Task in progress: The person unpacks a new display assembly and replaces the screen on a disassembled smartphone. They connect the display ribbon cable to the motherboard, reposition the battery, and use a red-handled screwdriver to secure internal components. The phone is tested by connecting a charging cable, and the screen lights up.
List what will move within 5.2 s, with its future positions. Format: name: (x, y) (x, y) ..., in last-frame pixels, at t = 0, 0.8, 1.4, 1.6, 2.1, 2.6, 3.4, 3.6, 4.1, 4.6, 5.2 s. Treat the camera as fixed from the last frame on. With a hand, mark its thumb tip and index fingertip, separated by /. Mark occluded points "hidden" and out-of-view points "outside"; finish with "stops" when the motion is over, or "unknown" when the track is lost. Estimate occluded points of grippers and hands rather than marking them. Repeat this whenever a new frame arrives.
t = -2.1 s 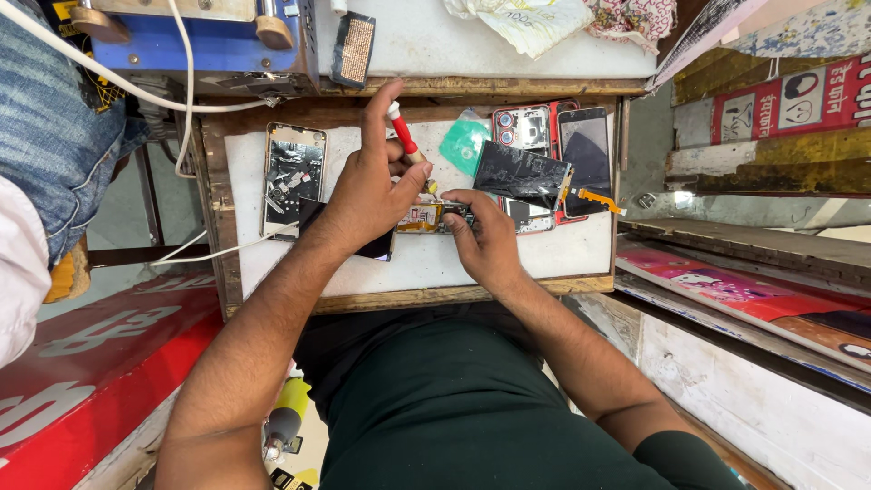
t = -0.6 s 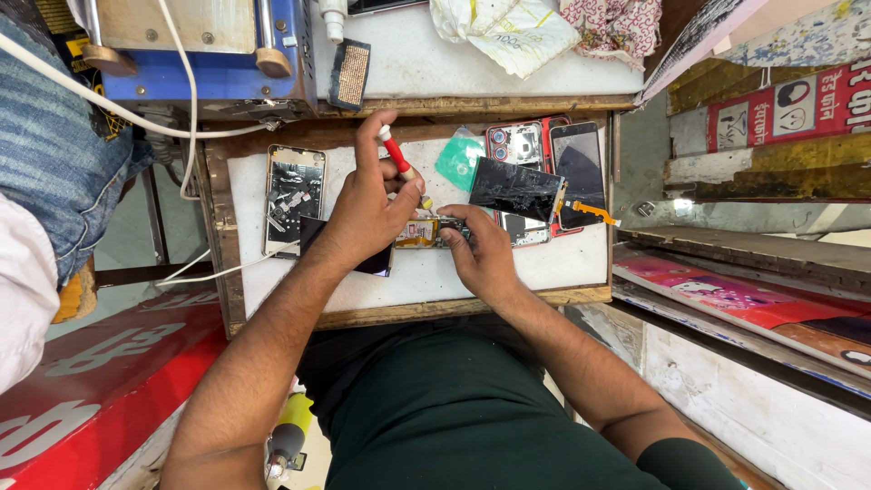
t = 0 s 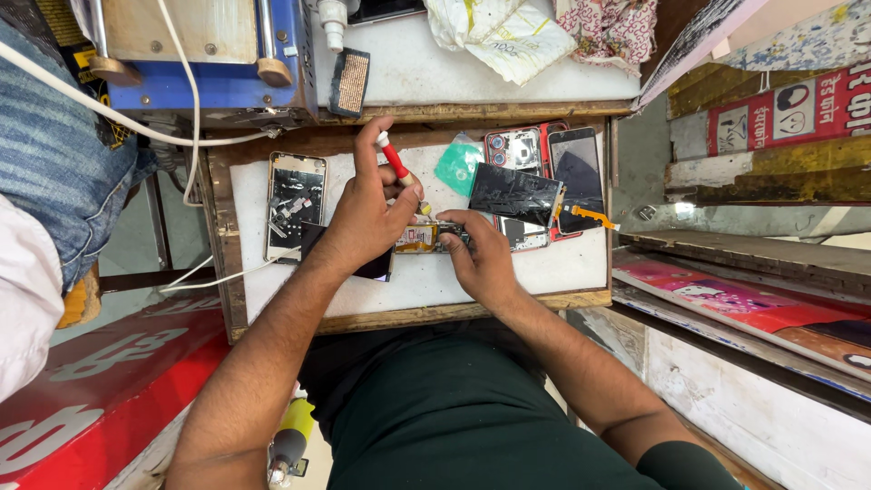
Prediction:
red-handled screwdriver: (403, 173) (405, 176) (409, 177) (406, 175) (405, 173) (405, 174) (406, 179) (391, 176) (299, 280) (400, 173) (404, 178)
left hand: (416, 189)/(384, 120) (416, 189)/(386, 121) (418, 195)/(397, 124) (419, 192)/(392, 121) (418, 187)/(388, 118) (419, 189)/(388, 120) (418, 195)/(386, 124) (404, 188)/(360, 119) (337, 267)/(320, 255) (420, 187)/(394, 139) (418, 190)/(384, 122)

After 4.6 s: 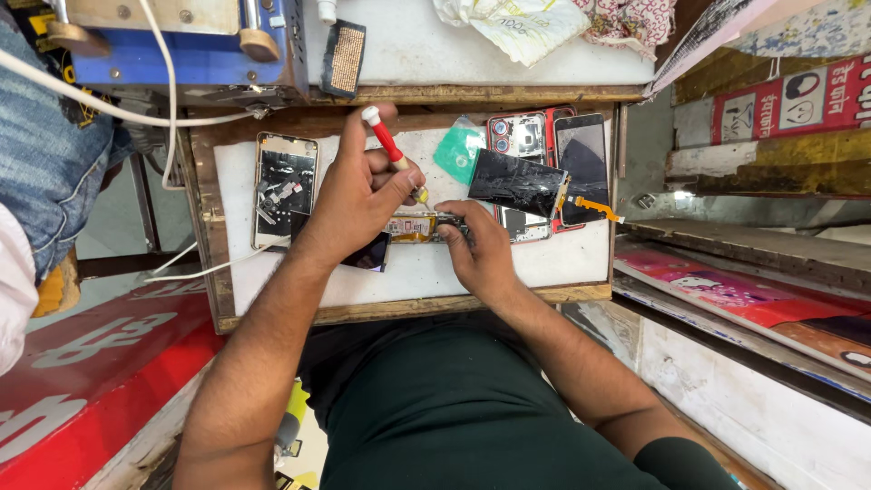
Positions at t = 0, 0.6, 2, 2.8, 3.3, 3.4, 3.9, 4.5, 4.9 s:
left hand: (418, 173)/(392, 122) (416, 177)/(381, 103) (422, 179)/(395, 109) stops

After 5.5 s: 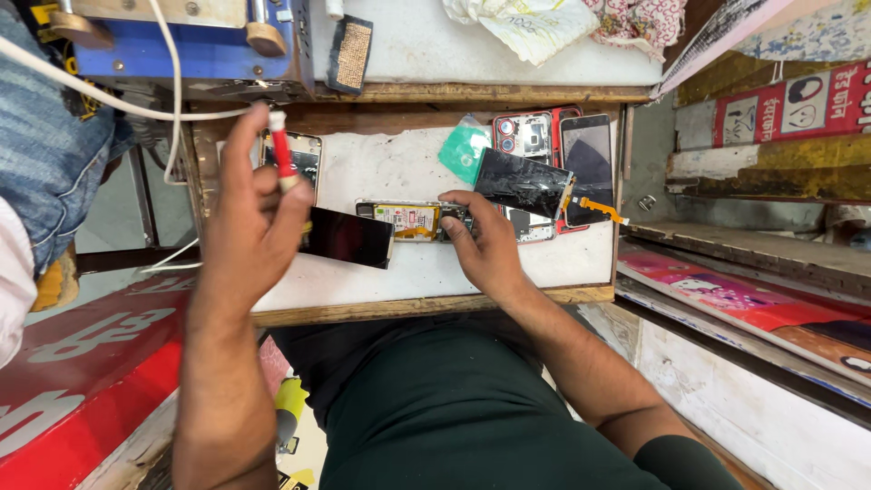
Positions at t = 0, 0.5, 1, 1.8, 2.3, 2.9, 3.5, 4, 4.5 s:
red-handled screwdriver: (287, 174) (196, 163) (212, 177) stops
new black Oppo display assembly: (346, 238) (346, 238) (346, 238) (340, 215) (341, 215) (332, 228) (337, 222) (338, 225) (338, 202)
left hand: (302, 188)/(258, 117) (225, 199)/(207, 157) (245, 230)/(223, 199) (338, 239)/(353, 174) (371, 240)/(397, 167) (393, 274)/(396, 241) (412, 292)/(414, 281) (351, 263)/(342, 216) (308, 217)/(351, 175)
right hand: (446, 220)/(447, 197) (456, 224)/(454, 189) (457, 240)/(448, 206) (466, 252)/(449, 244) (450, 264)/(434, 261) (450, 269)/(433, 266) (459, 258)/(443, 259) (450, 262)/(439, 258) (445, 257)/(435, 251)

